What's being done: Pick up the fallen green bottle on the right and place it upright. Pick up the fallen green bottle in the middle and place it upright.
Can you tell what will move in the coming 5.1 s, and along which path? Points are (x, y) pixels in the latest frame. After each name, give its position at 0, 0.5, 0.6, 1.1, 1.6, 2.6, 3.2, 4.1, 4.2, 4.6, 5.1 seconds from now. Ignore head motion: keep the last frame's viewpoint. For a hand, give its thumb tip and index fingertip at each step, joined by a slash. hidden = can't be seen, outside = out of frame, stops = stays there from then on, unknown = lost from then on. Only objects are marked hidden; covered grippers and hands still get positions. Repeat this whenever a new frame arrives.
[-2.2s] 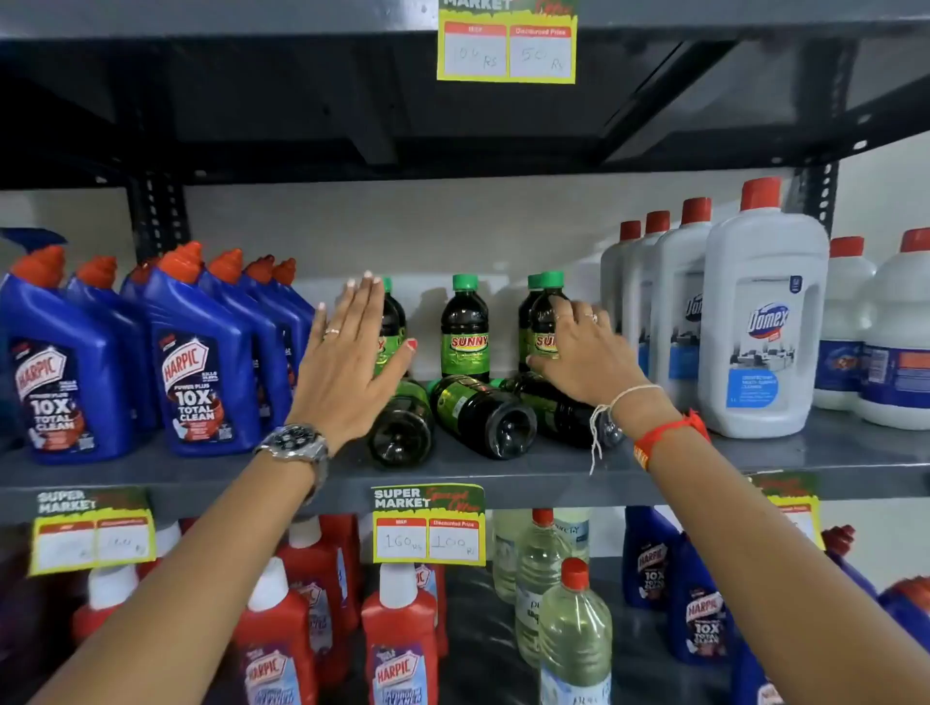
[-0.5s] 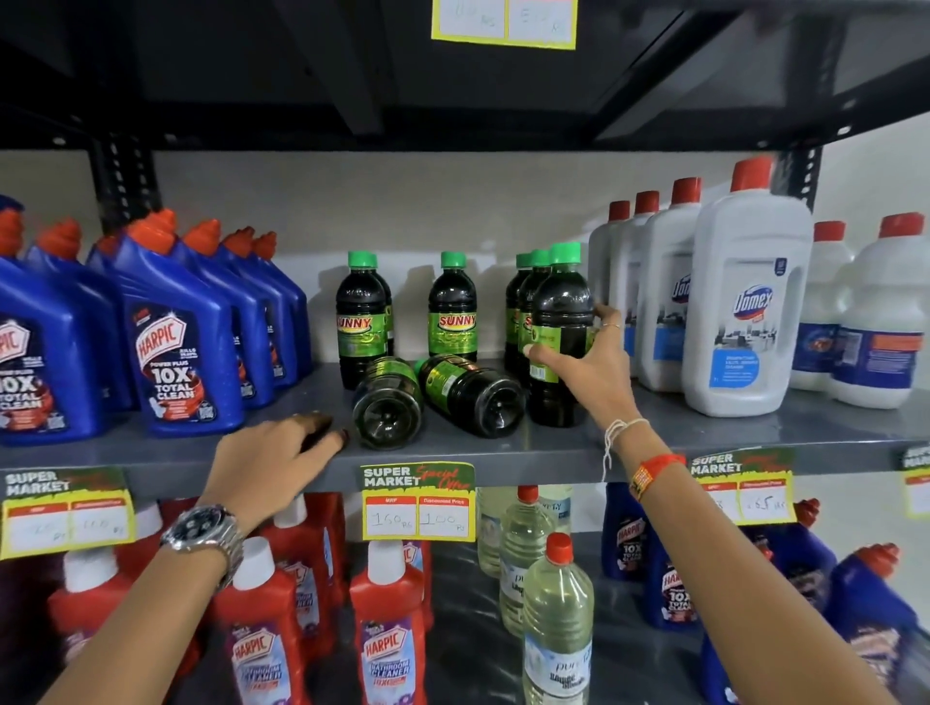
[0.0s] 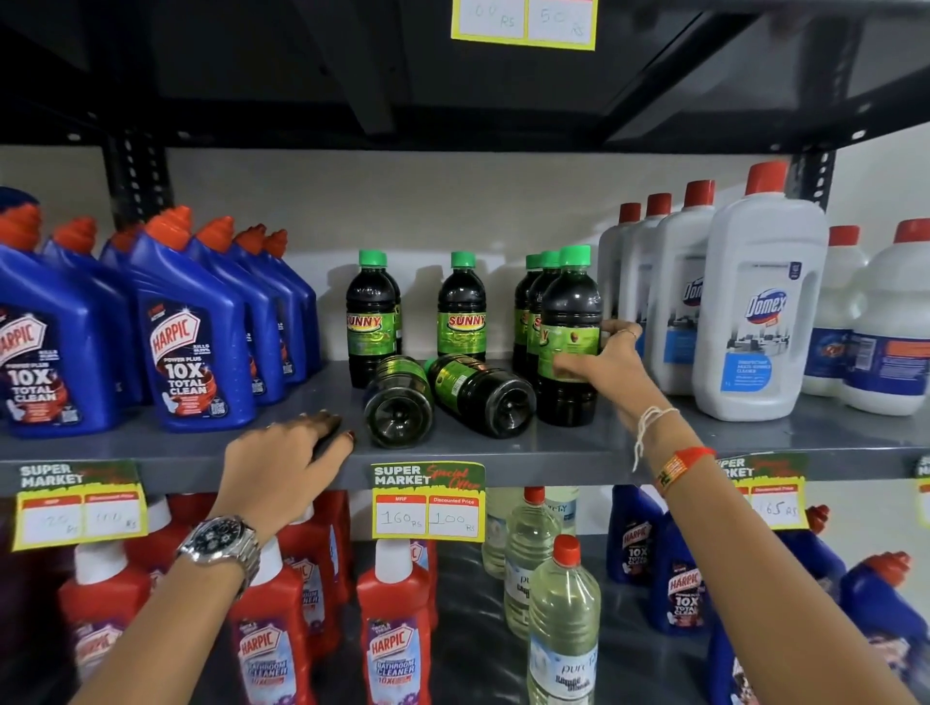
dark Sunny bottle with green cap: (481, 394) (481, 394) (481, 394) (481, 394) (481, 394) (477, 393) (476, 336) stops
left hand: (347, 431)/(342, 415) (345, 435)/(339, 433) (345, 434)/(340, 425) (349, 429)/(339, 408) (348, 431)/(334, 417) (350, 440)/(326, 432) stops
right hand: (548, 364)/(596, 329) (542, 370)/(595, 335) (551, 371)/(598, 334) (544, 367)/(599, 331) (541, 372)/(597, 337) (445, 392)/(469, 368) (442, 342)/(509, 290) (444, 349)/(502, 311) (432, 356)/(514, 303) (458, 356)/(504, 314) (445, 359)/(513, 298)

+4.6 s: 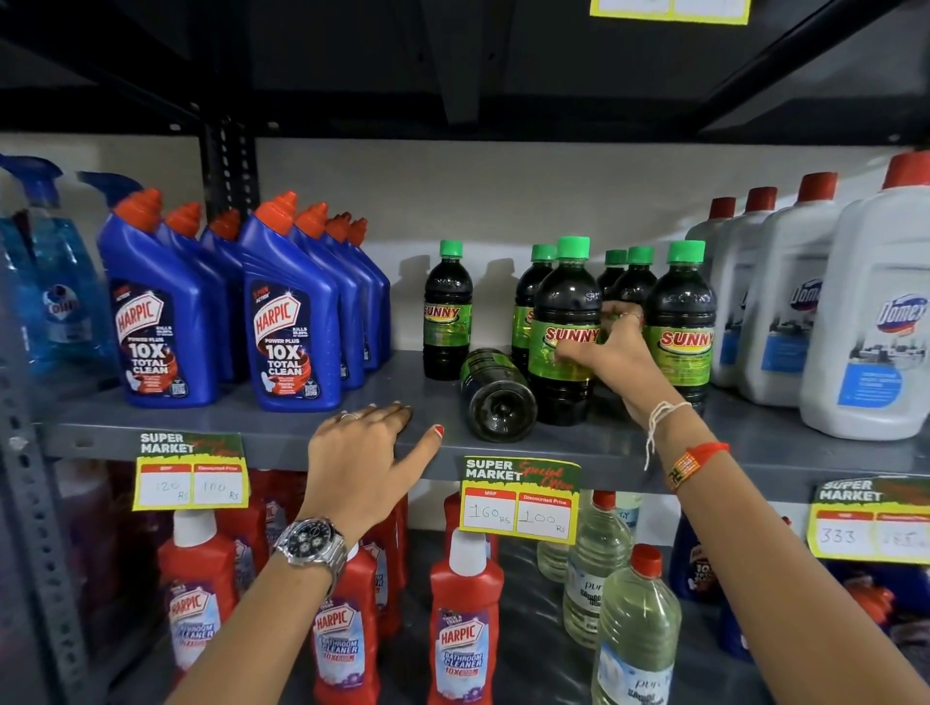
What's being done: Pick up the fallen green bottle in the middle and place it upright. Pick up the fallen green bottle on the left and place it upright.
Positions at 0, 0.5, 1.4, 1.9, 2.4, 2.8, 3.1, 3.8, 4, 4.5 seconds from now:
dark Sunny bottle with green cap: (497, 394) (497, 394) (486, 395) (457, 339) (446, 328) (443, 327) (442, 327) (446, 326) stops
left hand: (439, 431)/(407, 420) (441, 431)/(408, 420) (415, 429)/(396, 419) (414, 427)/(396, 418) (411, 428)/(396, 415) (397, 426)/(395, 416) (399, 425)/(395, 416) (406, 424)/(396, 415) (406, 425)/(397, 412) (459, 382)/(394, 312)
right hand: (546, 351)/(594, 311) (535, 354)/(608, 294) (448, 380)/(467, 369) (431, 319)/(465, 281) (421, 337)/(477, 275) (432, 345)/(473, 300) (412, 360)/(484, 296) (419, 353)/(480, 307) (426, 352)/(486, 301) (550, 366)/(606, 319)

